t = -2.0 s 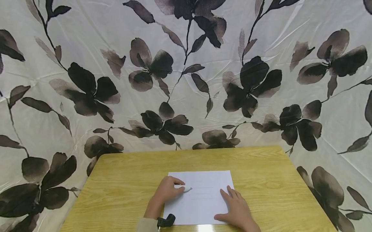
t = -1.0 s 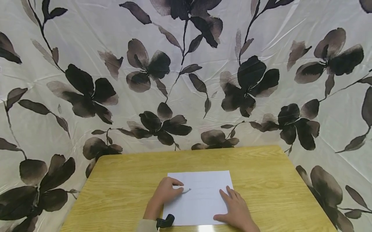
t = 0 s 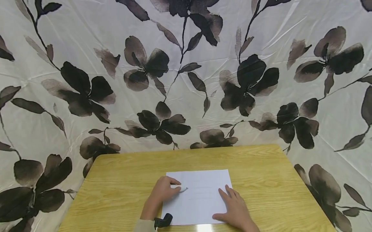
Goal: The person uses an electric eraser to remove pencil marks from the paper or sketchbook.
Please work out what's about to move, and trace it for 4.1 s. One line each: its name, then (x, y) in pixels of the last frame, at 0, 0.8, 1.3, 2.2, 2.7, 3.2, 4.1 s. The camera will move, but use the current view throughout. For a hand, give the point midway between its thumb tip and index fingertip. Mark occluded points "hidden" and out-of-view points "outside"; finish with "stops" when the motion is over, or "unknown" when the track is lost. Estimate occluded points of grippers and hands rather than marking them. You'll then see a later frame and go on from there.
white electric eraser: (177, 187) (180, 186) (181, 186) (183, 186) (183, 186) (185, 186) (188, 185)
left hand: (176, 185) (179, 184) (180, 184) (181, 184) (181, 185) (183, 184) (185, 183)

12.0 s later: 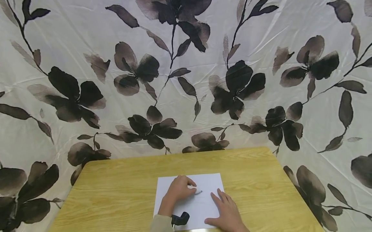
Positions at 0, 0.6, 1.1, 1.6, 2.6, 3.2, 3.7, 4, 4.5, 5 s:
white electric eraser: (193, 188) (194, 188) (193, 188) (192, 188) (197, 188) (187, 188) (164, 198) stops
left hand: (190, 187) (191, 187) (191, 186) (191, 186) (193, 187) (185, 186) (164, 196) stops

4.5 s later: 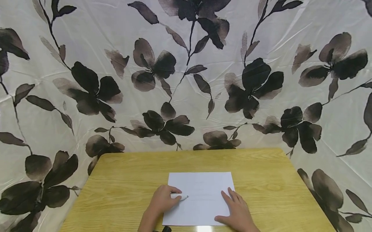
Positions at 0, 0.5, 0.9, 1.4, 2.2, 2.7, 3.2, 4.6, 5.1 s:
white electric eraser: (178, 195) (177, 195) (177, 194) (177, 193) (179, 193) (178, 193) (180, 192) (182, 191) (184, 191)

